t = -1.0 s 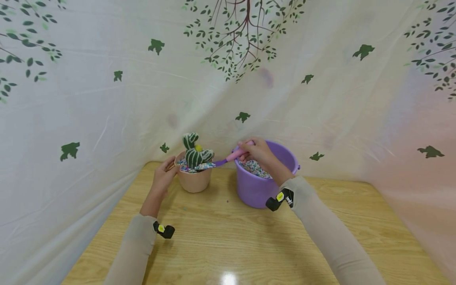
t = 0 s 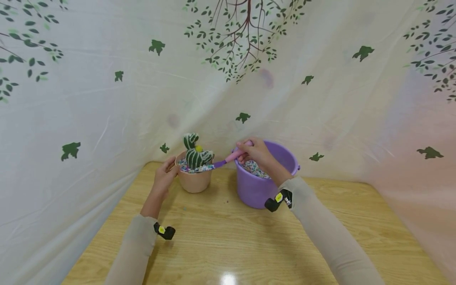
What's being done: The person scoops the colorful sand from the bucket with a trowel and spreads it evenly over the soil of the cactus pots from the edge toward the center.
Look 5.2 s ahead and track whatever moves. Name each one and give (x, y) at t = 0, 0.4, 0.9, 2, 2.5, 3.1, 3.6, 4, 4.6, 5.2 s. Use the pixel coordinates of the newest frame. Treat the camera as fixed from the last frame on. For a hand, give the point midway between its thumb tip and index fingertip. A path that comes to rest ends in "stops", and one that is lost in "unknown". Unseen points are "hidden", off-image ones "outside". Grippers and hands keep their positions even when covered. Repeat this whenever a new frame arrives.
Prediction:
purple trowel with pink handle: (222, 162) (223, 161) (223, 162) (224, 162) (223, 161) (222, 162) (222, 162) (224, 159) (225, 160) (240, 159)
right hand: (238, 146) (238, 144) (236, 145) (239, 142) (238, 142) (235, 144) (236, 145) (239, 144) (240, 144) (262, 147)

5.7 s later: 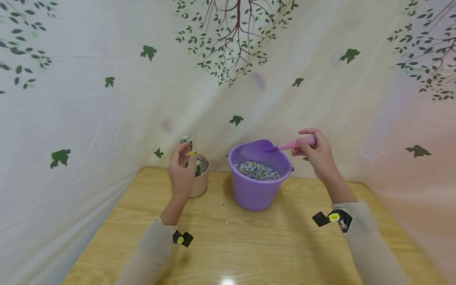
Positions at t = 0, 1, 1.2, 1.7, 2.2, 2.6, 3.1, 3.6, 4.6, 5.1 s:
purple trowel with pink handle: (275, 149) (271, 155) (267, 160) (266, 164) (264, 166) (264, 166) (264, 166) (265, 159) (271, 155) (260, 156)
left hand: (192, 150) (233, 161) stops
right hand: (297, 137) (280, 143) (278, 147) (277, 154) (277, 157) (278, 155) (280, 156) (282, 153) (289, 149) (280, 150)

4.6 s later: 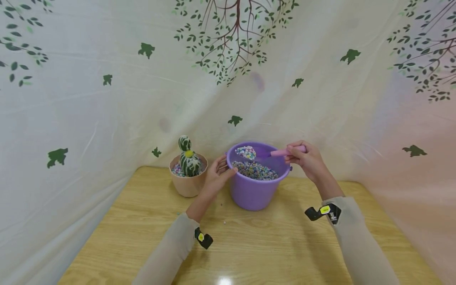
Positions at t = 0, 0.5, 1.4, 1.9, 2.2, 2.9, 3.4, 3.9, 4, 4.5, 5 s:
purple trowel with pink handle: (269, 154) (258, 155) (236, 152) (229, 155) (225, 156) (220, 158) stops
left hand: (232, 162) (230, 163) (172, 167) (172, 168) (171, 166) stops
right hand: (287, 149) (278, 149) (254, 144) (248, 143) (243, 144) (235, 144) stops

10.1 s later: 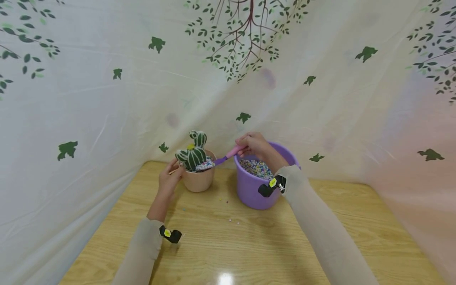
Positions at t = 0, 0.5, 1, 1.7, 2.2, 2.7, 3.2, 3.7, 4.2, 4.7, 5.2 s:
right hand: (237, 143) (237, 143) (237, 143) (238, 143) (239, 142) (241, 140) (242, 139) (243, 138) (239, 139) (238, 139) (247, 140)

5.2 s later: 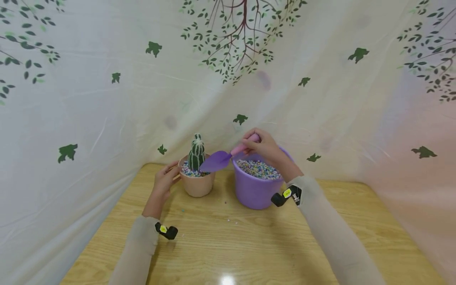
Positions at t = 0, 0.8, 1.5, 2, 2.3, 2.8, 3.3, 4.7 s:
purple trowel with pink handle: (229, 155) (283, 148) (271, 155) (266, 160) (266, 162) (266, 161) (267, 157) (268, 151)
left hand: (179, 164) (224, 157) (234, 162) stops
right hand: (244, 140) (301, 138) (283, 144) (280, 150) (281, 150) (281, 149) (285, 148) (287, 145)

